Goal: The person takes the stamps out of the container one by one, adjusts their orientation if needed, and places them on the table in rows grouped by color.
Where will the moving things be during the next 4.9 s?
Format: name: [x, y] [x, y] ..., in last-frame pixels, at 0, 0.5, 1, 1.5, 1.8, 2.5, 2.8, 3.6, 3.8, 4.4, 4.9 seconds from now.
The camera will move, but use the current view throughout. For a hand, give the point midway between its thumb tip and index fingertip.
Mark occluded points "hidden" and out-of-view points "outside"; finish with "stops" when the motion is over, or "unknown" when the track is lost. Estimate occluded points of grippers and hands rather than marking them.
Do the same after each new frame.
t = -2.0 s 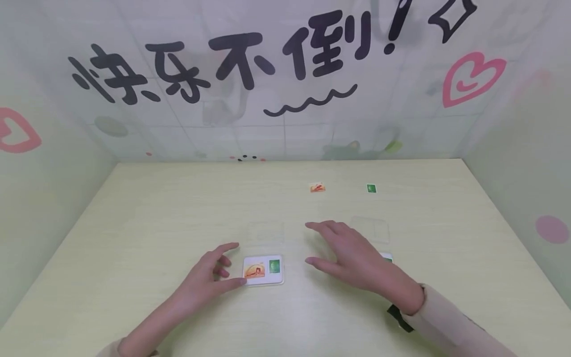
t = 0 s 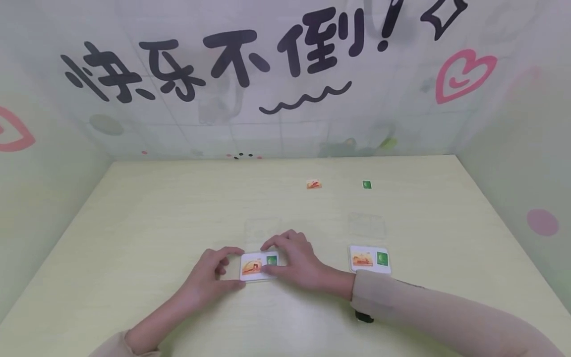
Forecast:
orange stamp: [252, 267] [252, 267] [251, 266] [251, 267] [253, 266] [257, 259] [259, 252] [268, 237] [273, 233] [281, 219] [284, 210]
right hand: [256, 261] [253, 265] [250, 265] [250, 266] [251, 266] [256, 259] [259, 253] [267, 239] [271, 234] [279, 219] [282, 211]

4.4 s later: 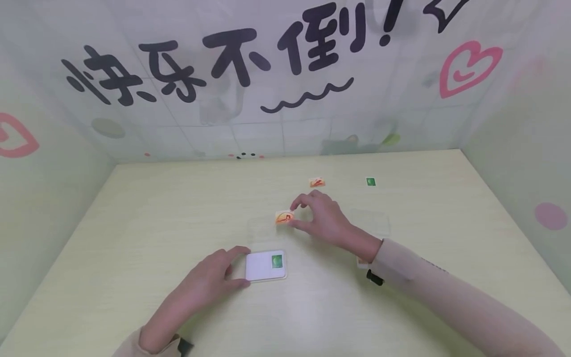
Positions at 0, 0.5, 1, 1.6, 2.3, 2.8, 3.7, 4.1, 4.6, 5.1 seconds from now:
orange stamp: [285, 218] [287, 209] [292, 203] [296, 197] [298, 194] [300, 189] [300, 185] stops
right hand: [283, 218] [286, 210] [290, 204] [295, 197] [295, 194] [297, 189] [297, 186] stops

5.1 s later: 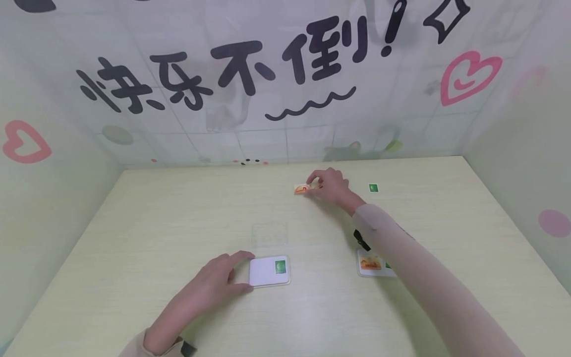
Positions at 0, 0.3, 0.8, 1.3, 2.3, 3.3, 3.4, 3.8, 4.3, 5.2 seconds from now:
right hand: [299, 189] [299, 188] [299, 189] [299, 189] [300, 189] [298, 198] [298, 198] [297, 202] [295, 208] [291, 219]

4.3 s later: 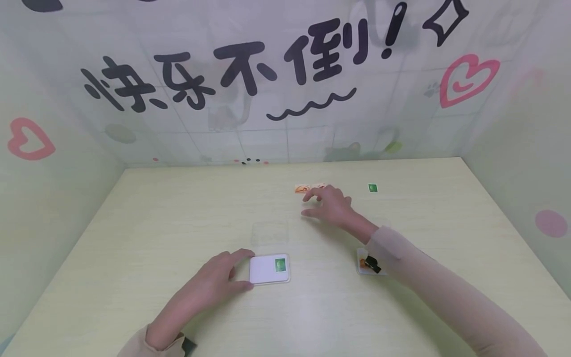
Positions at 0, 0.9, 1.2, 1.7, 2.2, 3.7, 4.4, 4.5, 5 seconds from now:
right hand: [295, 207] [291, 218] [290, 221] [286, 225] [283, 230] [279, 251] [274, 262] stops

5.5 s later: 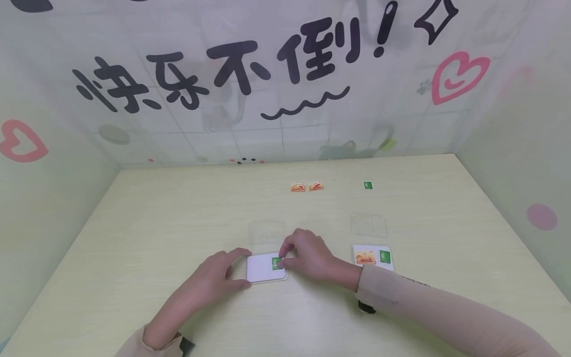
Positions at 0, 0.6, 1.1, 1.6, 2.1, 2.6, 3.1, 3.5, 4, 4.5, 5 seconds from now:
green stamp: [277, 264] [277, 264] [277, 259] [279, 259] [283, 252] [283, 248] [286, 242] [290, 238] [294, 234] [300, 224] [303, 220]
right hand: [272, 263] [272, 264] [271, 260] [272, 256] [275, 247] [276, 245] [278, 240] [282, 236] [285, 231] [291, 222] [295, 218]

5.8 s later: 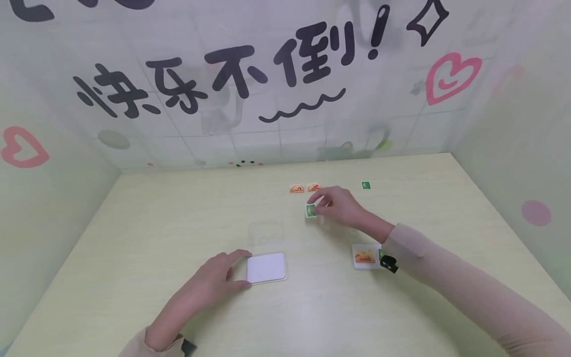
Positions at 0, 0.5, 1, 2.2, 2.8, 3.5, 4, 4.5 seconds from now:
green stamp: [310, 210] [317, 204] [324, 201] [334, 195] [338, 191] [345, 188] [348, 186] [351, 185]
right hand: [303, 209] [310, 202] [316, 199] [326, 191] [330, 189] [336, 186] [339, 185] [342, 183]

